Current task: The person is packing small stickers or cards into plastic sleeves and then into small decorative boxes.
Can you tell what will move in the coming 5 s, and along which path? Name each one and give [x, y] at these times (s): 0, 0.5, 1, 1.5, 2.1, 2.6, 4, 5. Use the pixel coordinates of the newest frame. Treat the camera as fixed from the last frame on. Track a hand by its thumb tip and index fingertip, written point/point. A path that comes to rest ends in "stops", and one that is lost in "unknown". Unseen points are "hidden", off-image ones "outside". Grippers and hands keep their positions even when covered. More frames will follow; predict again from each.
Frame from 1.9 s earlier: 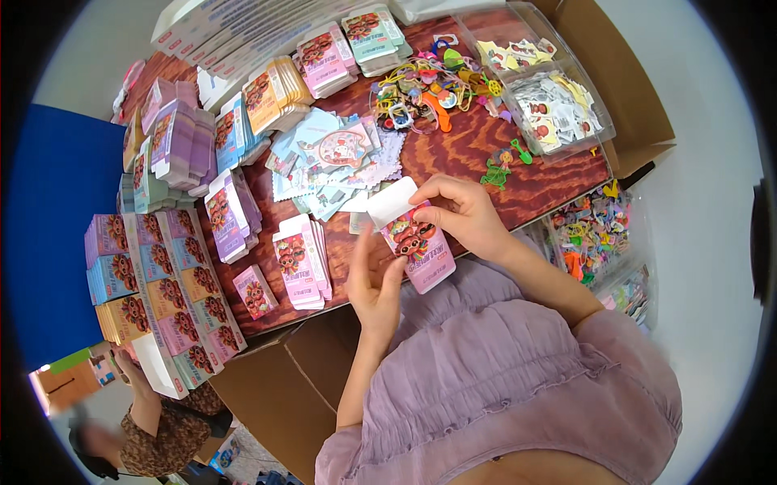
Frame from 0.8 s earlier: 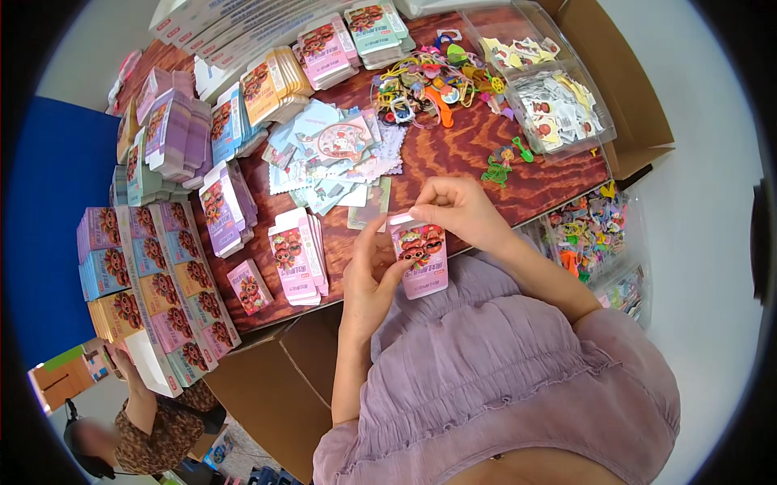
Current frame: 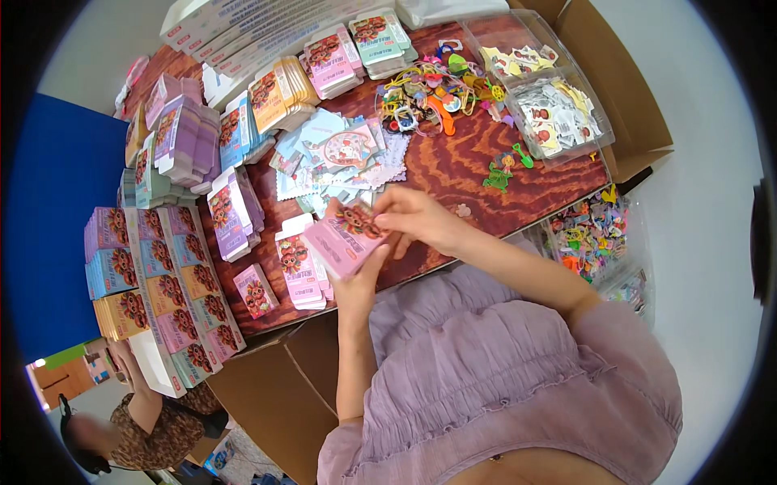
pink decorative box: [346, 238] [362, 240] [380, 236] [374, 230] [372, 226] [473, 178] [426, 182] [395, 195]
round illustrated card: [346, 148] [340, 142] [391, 213] hidden hidden hidden hidden hidden
pink hair tie: hidden hidden hidden hidden [468, 146] [459, 137] [472, 142] [464, 220]
left hand: [386, 248]/[339, 210] [385, 256]/[339, 220] [400, 253]/[361, 213] [392, 249]/[348, 216] [392, 247]/[346, 214] [467, 209]/[460, 144] [426, 199]/[435, 164] [412, 208]/[395, 176]
right hand: [380, 210]/[376, 203] [353, 148]/[356, 135] [393, 208]/[373, 172] [442, 126]/[449, 122] [476, 134]/[475, 137] [472, 125]/[462, 130] [478, 138]/[473, 140] [463, 221]/[468, 217]

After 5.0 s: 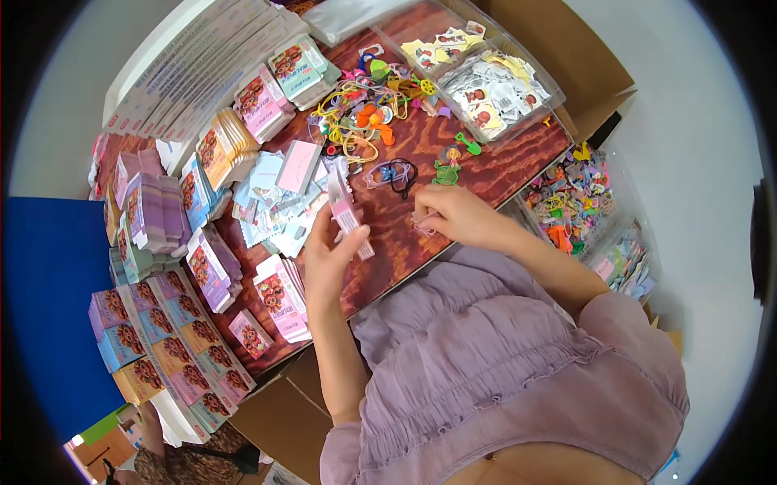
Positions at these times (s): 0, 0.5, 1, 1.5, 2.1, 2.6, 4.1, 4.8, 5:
pink decorative box: [347, 218] [356, 276] [355, 276] [355, 266] [384, 246] [387, 238] [333, 278] [358, 281] [353, 283]
pink hair tie: [424, 224] [406, 206] [375, 245] hidden hidden hidden hidden hidden hidden
small cartoon sticker: hidden hidden hidden hidden hidden [511, 85] [351, 242] hidden hidden
left hand: [365, 228]/[345, 199] [383, 281]/[342, 255] [387, 274]/[345, 248] [389, 261]/[345, 239] [393, 260]/[350, 236] [391, 261]/[350, 232] [378, 255]/[327, 245] [373, 270]/[348, 240] [365, 269]/[339, 246]
right hand: [423, 226]/[426, 221] [401, 226]/[399, 215] [375, 259]/[372, 252] [379, 248]/[358, 230] [506, 96]/[511, 93] [508, 87]/[514, 85] [365, 253]/[351, 237] [392, 229]/[376, 221] [384, 237]/[368, 228]

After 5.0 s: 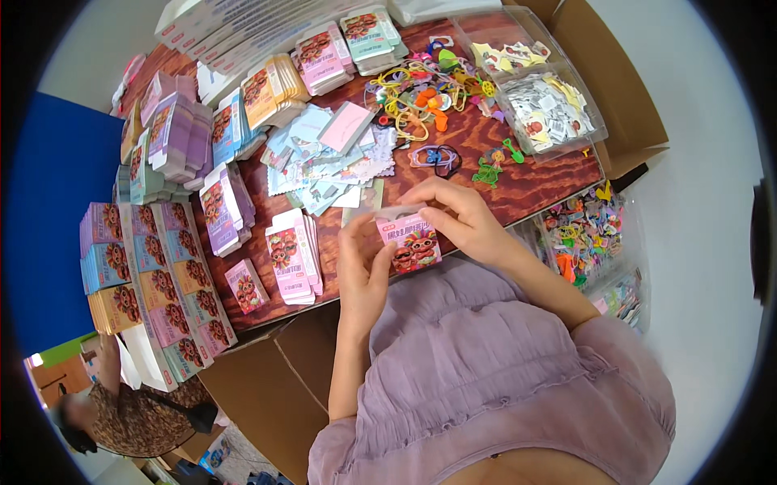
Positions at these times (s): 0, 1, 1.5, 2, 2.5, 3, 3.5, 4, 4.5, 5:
pink decorative box: [409, 241] [413, 250] [272, 266] [240, 289] stops
pink decorative box: [288, 257] [288, 257] [288, 257] [288, 257] [288, 257] [294, 274] [346, 286] [393, 248] [411, 238] [408, 251]
left hand: [392, 244]/[372, 214] [397, 252]/[386, 214] [259, 270]/[244, 251] [110, 375]/[94, 359] [109, 377]/[83, 362] [142, 430]/[88, 404] [345, 300]/[345, 254] [403, 252]/[405, 221] [387, 241]/[374, 218] [393, 255]/[367, 220]
right hand: [422, 215]/[408, 202] [425, 226]/[414, 220] [426, 215]/[411, 201] [458, 320]/[443, 314] [466, 424]/[467, 388] [284, 252]/[264, 225] [337, 270]/[326, 265] [416, 213]/[404, 203] [421, 204]/[413, 197] [419, 221]/[406, 206]

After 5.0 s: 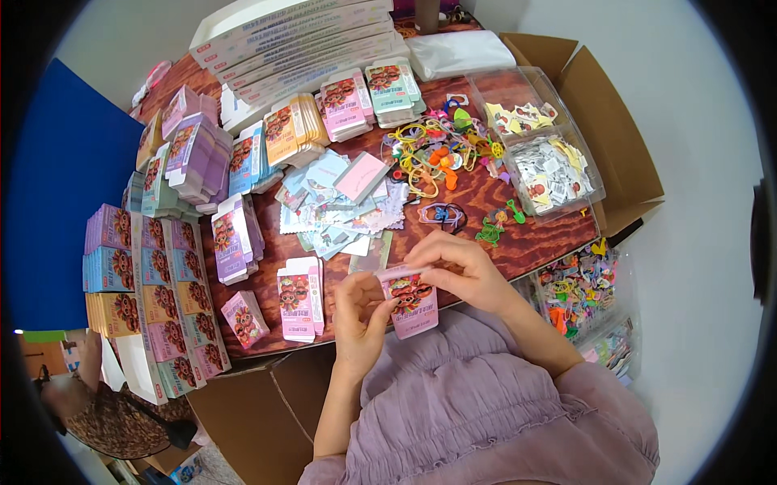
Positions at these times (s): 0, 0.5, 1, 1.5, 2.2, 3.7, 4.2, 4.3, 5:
pink decorative box: [410, 301] [412, 307] [367, 280] [349, 279] [390, 279] [402, 277] [409, 277] [411, 277] [403, 282]
black hair tie: [453, 217] [453, 217] [453, 217] [453, 217] [453, 217] hidden [504, 213] [499, 220] [410, 252]
small toy figure: [499, 217] [499, 217] [499, 217] [499, 217] [499, 217] hidden [487, 220] [482, 229] hidden
left hand: [395, 303]/[373, 268] [399, 304]/[373, 261] [396, 295]/[355, 248] [371, 298]/[333, 268] [386, 302]/[369, 259] [409, 303]/[383, 264] [410, 302]/[385, 262] stops
right hand: [423, 274]/[412, 259] [419, 275]/[414, 267] [392, 248]/[391, 251] [357, 196]/[358, 182] [411, 272]/[426, 268] [502, 220]/[498, 209] [491, 218]/[492, 206] [479, 224]/[477, 216] [427, 270]/[433, 258]

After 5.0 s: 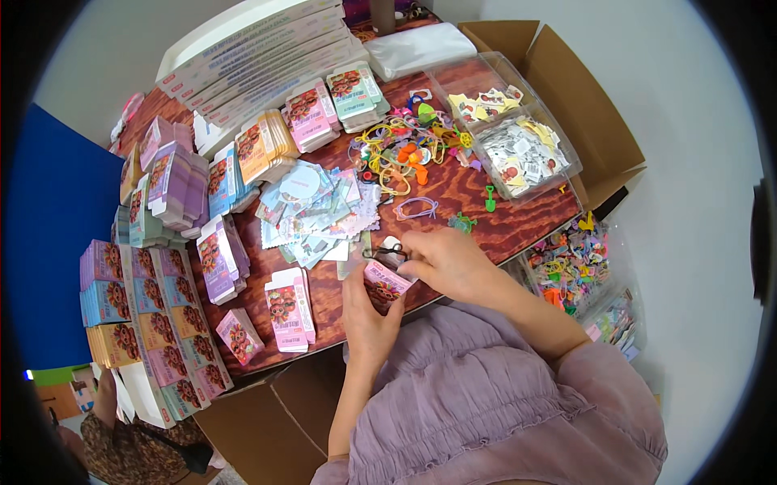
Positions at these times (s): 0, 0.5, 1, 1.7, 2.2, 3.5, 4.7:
black hair tie: [386, 252] [394, 269] [407, 270] hidden hidden hidden hidden
small cartoon sticker: hidden hidden hidden hidden hidden [542, 157] [382, 259]
right hand: [407, 268]/[411, 255] [406, 276]/[409, 267] [415, 274]/[414, 267] [513, 169]/[515, 165] [526, 151]/[525, 154] [531, 166]/[538, 167] [394, 264]/[369, 250]

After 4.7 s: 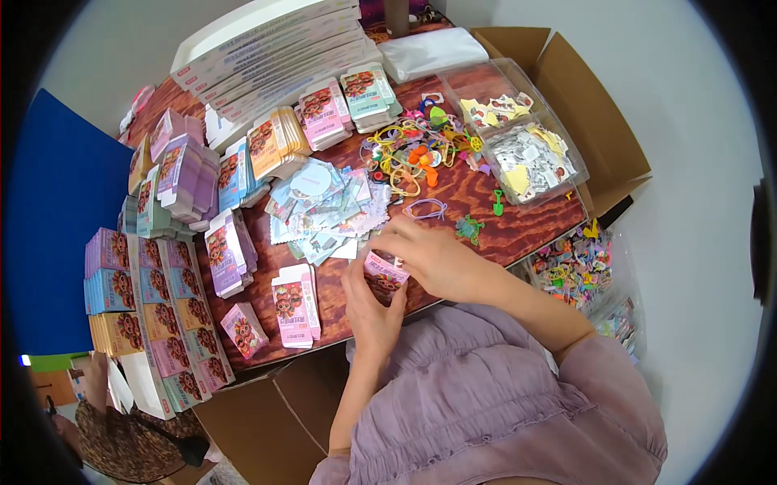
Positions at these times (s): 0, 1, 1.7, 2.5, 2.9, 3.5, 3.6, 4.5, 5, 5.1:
pink decorative box: [384, 274] [382, 270] [414, 290] [418, 295] [406, 296] [233, 331] stops
pink decorative box: [293, 307] [293, 307] [293, 307] [293, 307] [293, 307] [293, 307] [295, 318] [395, 309] [402, 300] [404, 306]
left hand: [401, 286]/[364, 256] [402, 283]/[360, 256] [404, 298]/[386, 264] [405, 300]/[381, 259] [395, 297]/[372, 260] [227, 334]/[205, 328] [234, 331]/[208, 326] [385, 300]/[387, 281] [388, 304]/[373, 279] [390, 308]/[375, 281]
right hand: [402, 262]/[379, 248] [405, 263]/[402, 246] [423, 262]/[416, 253] [418, 263]/[420, 263] [416, 283]/[403, 272] [301, 314]/[285, 281] [299, 310]/[283, 284] [395, 282]/[384, 275] [402, 271]/[400, 259] [401, 276]/[397, 266]

